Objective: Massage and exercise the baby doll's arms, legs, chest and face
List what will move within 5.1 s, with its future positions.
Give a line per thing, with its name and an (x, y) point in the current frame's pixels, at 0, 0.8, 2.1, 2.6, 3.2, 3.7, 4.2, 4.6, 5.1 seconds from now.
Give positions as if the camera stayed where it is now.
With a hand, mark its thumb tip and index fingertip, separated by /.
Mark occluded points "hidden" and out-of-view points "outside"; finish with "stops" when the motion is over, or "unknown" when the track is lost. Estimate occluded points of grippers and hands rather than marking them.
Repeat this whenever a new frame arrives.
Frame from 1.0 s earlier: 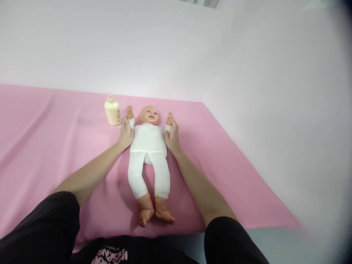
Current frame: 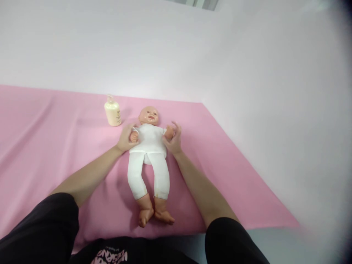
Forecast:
left hand: (141, 139)/(138, 124) (135, 128)/(131, 116) (142, 139)/(141, 131) (134, 128)/(133, 119) (132, 127)/(130, 119) (142, 138)/(139, 129) (114, 123)/(111, 120) (108, 122)/(110, 121) (114, 122)/(114, 119)
right hand: (161, 136)/(174, 121) (166, 131)/(169, 119) (159, 140)/(160, 128) (166, 130)/(169, 119) (167, 132)/(173, 121) (159, 141)/(159, 130) (191, 131)/(193, 130) (187, 146)/(195, 140) (166, 173)/(162, 170)

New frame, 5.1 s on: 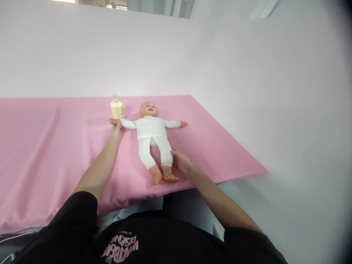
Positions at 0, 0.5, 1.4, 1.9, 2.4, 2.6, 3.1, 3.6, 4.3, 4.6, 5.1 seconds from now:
right hand: (170, 150)/(166, 150) (175, 166)/(170, 170) (168, 136)/(159, 141) unknown

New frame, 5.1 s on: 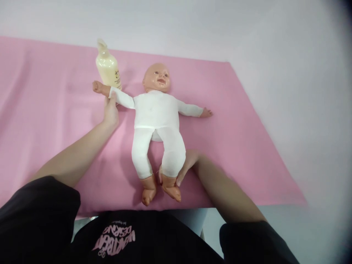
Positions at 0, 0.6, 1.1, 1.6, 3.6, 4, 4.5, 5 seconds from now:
left hand: (111, 91)/(113, 87) (140, 114)/(140, 99) (144, 118)/(145, 104) (110, 92)/(115, 86) (116, 94)/(114, 84) (146, 120)/(148, 108) (123, 95)/(119, 88) (129, 101)/(124, 88)
right hand: (188, 189)/(172, 186) (203, 161)/(181, 168) (182, 135)/(168, 145) (182, 187)/(171, 186) (211, 165)/(186, 170) (181, 126)/(171, 139) (194, 179)/(172, 181) (210, 177)/(184, 183)

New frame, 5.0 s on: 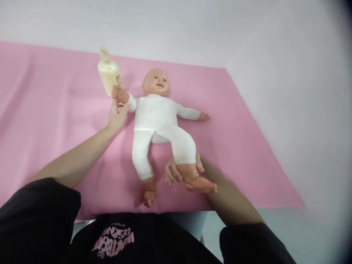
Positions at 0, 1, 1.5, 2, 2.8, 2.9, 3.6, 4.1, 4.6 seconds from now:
left hand: (129, 104)/(125, 92) (115, 94)/(113, 91) (125, 101)/(121, 90) (146, 123)/(147, 112) (122, 99)/(123, 91) (121, 99)/(122, 90) (145, 122)/(148, 110) (126, 101)/(125, 95) (114, 95)/(118, 91)

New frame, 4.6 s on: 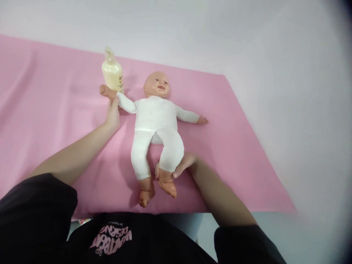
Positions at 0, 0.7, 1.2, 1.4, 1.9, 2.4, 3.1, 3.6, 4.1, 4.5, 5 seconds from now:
left hand: (117, 94)/(120, 91) (146, 124)/(149, 111) (134, 107)/(132, 96) (118, 96)/(118, 90) (135, 110)/(133, 97) (147, 124)/(149, 115) (127, 102)/(121, 92) (115, 97)/(113, 92) (146, 126)/(152, 115) stops

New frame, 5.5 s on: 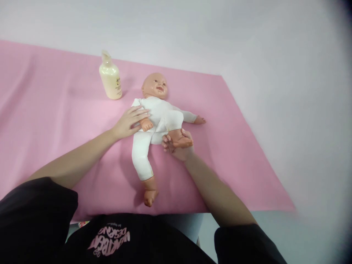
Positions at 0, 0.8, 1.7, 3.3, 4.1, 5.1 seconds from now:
left hand: (145, 127)/(150, 116) (145, 127)/(150, 116) (145, 127)/(150, 116) (145, 127)/(150, 116) (109, 99)/(111, 90) (144, 125)/(148, 114)
right hand: (180, 128)/(171, 139) (181, 128)/(171, 139) (179, 127)/(171, 139) (179, 128)/(170, 139) (185, 181)/(172, 172) (174, 130)/(167, 141)

